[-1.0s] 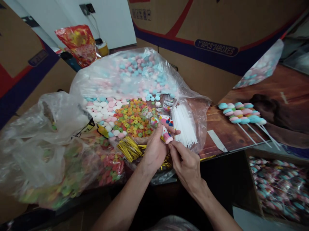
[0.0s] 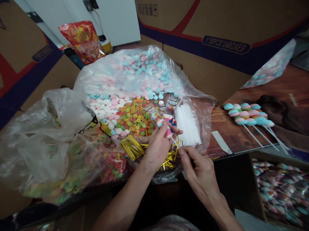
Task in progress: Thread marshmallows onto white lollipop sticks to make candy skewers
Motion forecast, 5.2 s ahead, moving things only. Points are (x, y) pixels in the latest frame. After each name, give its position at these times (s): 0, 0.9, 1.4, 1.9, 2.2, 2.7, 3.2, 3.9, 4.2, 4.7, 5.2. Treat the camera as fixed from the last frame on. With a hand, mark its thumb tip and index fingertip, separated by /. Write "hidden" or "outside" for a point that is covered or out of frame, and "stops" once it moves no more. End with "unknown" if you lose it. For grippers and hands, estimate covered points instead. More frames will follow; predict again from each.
pastel marshmallow skewer: (166, 130) (172, 129) (161, 126) (156, 128) (146, 131) (147, 123) (158, 120) (172, 122) (184, 128) (184, 127) (178, 125)
clear printed candy wrapper: (161, 124) (168, 122) (159, 122) (153, 124) (144, 125) (147, 120) (159, 116) (174, 118) (185, 125) (186, 125) (178, 121)
gold twist tie: hidden hidden hidden hidden hidden hidden (157, 130) (169, 133) (172, 133) (176, 134) (175, 137)
left hand: (169, 120)/(172, 126) (172, 131)/(171, 139) (171, 127)/(175, 131) (168, 135)/(173, 134) (153, 140)/(154, 145) (151, 133)/(150, 134) (157, 128)/(154, 131) (170, 130)/(168, 135) (177, 138)/(173, 143) (179, 136)/(179, 137) (178, 136)/(174, 138)
right hand: (180, 151)/(177, 157) (179, 147)/(178, 157) (173, 147)/(171, 156) (168, 143)/(168, 150) (154, 151)/(156, 165) (170, 124)/(167, 125) (165, 126)/(171, 117) (172, 134)/(173, 137) (179, 141)/(182, 143) (177, 136)/(183, 143) (183, 142)/(174, 140)

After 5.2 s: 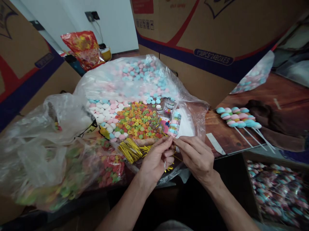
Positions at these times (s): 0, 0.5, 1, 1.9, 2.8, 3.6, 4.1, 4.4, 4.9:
pastel marshmallow skewer: (174, 127) (175, 133) (182, 132) hidden hidden hidden hidden hidden hidden
clear printed candy wrapper: (175, 124) (174, 130) (181, 126) hidden hidden hidden hidden hidden hidden
gold twist tie: (172, 139) (179, 142) (186, 144) hidden hidden hidden hidden hidden hidden
pastel marshmallow skewer: (230, 121) (230, 121) (230, 121) (230, 121) (230, 121) (230, 121) (230, 121) (230, 121) (218, 121)
clear printed candy wrapper: hidden hidden hidden (164, 110) (166, 127) (173, 131) (175, 129) (175, 129) (166, 125)
left hand: (174, 138)/(172, 140) (168, 131)/(178, 140) (191, 142)/(193, 142) (165, 111)/(162, 109) (169, 121)/(166, 122) (176, 126)/(174, 129) (171, 123)/(168, 125) (165, 121)/(162, 125) (155, 118)/(156, 122)
right hand: (180, 144)/(171, 142) (182, 138)/(182, 146) (187, 144)/(186, 148) (268, 152)/(253, 149) (169, 132)/(170, 135) (187, 131)/(185, 143) (192, 128)/(194, 143) (223, 123)/(220, 131) (237, 131)/(234, 131)

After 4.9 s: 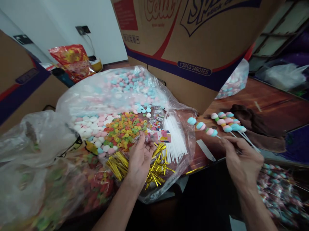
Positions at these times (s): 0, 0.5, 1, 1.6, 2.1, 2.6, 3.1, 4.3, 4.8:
pastel marshmallow skewer: (205, 128) (189, 142) (182, 147) (178, 148) (169, 151) (165, 155) (163, 153) (163, 146) (159, 148)
clear printed candy wrapper: (155, 136) (153, 137) (157, 142) (156, 142) (150, 141) (150, 138) (149, 134) (155, 135) (150, 136)
left hand: (143, 130)/(146, 133) (142, 131)/(144, 134) (150, 133)/(151, 136) (147, 131)/(151, 136) (150, 133)/(155, 136) (150, 133)/(159, 138) (152, 131)/(159, 137) (158, 132)/(165, 137) (158, 132)/(162, 138)
right hand: (223, 138)/(220, 138) (213, 153)/(211, 154) (208, 156)/(206, 159) (201, 159)/(201, 165) (192, 165)/(188, 165) (182, 169)/(179, 176) (179, 174)/(172, 169) (175, 167)/(171, 168) (173, 166)/(169, 165)

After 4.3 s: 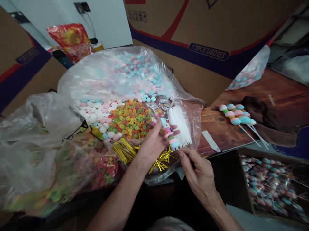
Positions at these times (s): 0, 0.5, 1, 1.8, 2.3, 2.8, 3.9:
pastel marshmallow skewer: (169, 133) (164, 136) (165, 131) (170, 132) (169, 132) (166, 132) (162, 125)
left hand: (165, 119)/(171, 125) (165, 120)/(168, 126) (173, 127)/(178, 135) (169, 130)/(168, 133) (170, 136)/(165, 140) (170, 141)/(165, 146) (169, 132)/(171, 133)
right hand: (180, 154)/(176, 155) (178, 153)/(173, 153) (175, 146)/(170, 145) (179, 151)/(175, 149) (177, 148)/(174, 146) (176, 146)/(173, 143) (165, 151)/(160, 141)

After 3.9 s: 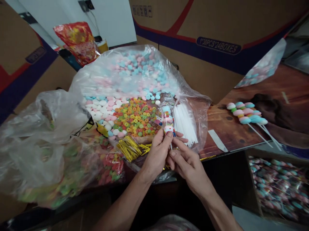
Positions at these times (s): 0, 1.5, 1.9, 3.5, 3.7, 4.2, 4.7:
pastel marshmallow skewer: (168, 123) (153, 125) (137, 136) (164, 124) (162, 124) (152, 119) (167, 124)
clear printed candy wrapper: (168, 119) (150, 122) (132, 129) (166, 120) (164, 119) (152, 115) (168, 120)
gold twist tie: hidden hidden hidden (158, 133) (157, 134) (147, 132) (160, 139)
left hand: (175, 130)/(177, 131) (168, 135)/(174, 138) (144, 146)/(148, 146) (160, 135)/(158, 138) (155, 131)/(155, 138) (149, 129)/(146, 136) (162, 136)/(156, 144)
right hand: (171, 149)/(165, 139) (169, 144)/(170, 154) (145, 150)/(147, 165) (164, 137)/(164, 141) (163, 136)/(165, 143) (160, 136)/(158, 134) (165, 139)/(167, 140)

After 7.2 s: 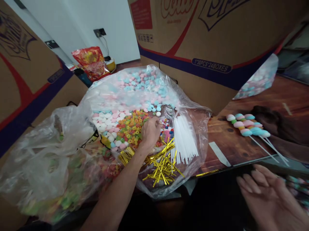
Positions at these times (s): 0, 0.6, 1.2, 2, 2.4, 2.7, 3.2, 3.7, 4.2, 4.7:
clear printed candy wrapper: (162, 126) (168, 142) (174, 148) (169, 149) (171, 146) (174, 147) (185, 141) (174, 137) (176, 143) (179, 148)
left hand: (161, 124)/(161, 123) (166, 133)/(164, 130) (170, 140)/(170, 141) (150, 137)/(151, 145) (153, 139)/(157, 145) (163, 140)/(160, 142) (172, 133)/(169, 134) (159, 128)/(160, 133) (159, 133)/(159, 133) (170, 136)/(167, 133)
right hand: (269, 171)/(250, 166) (169, 144)/(170, 141) (183, 147)/(185, 159) (185, 150)/(190, 163) (188, 147)/(191, 159) (188, 147)/(198, 162) (221, 137)/(222, 154) (248, 139)/(246, 140) (188, 146)/(187, 145) (183, 150)/(186, 147)

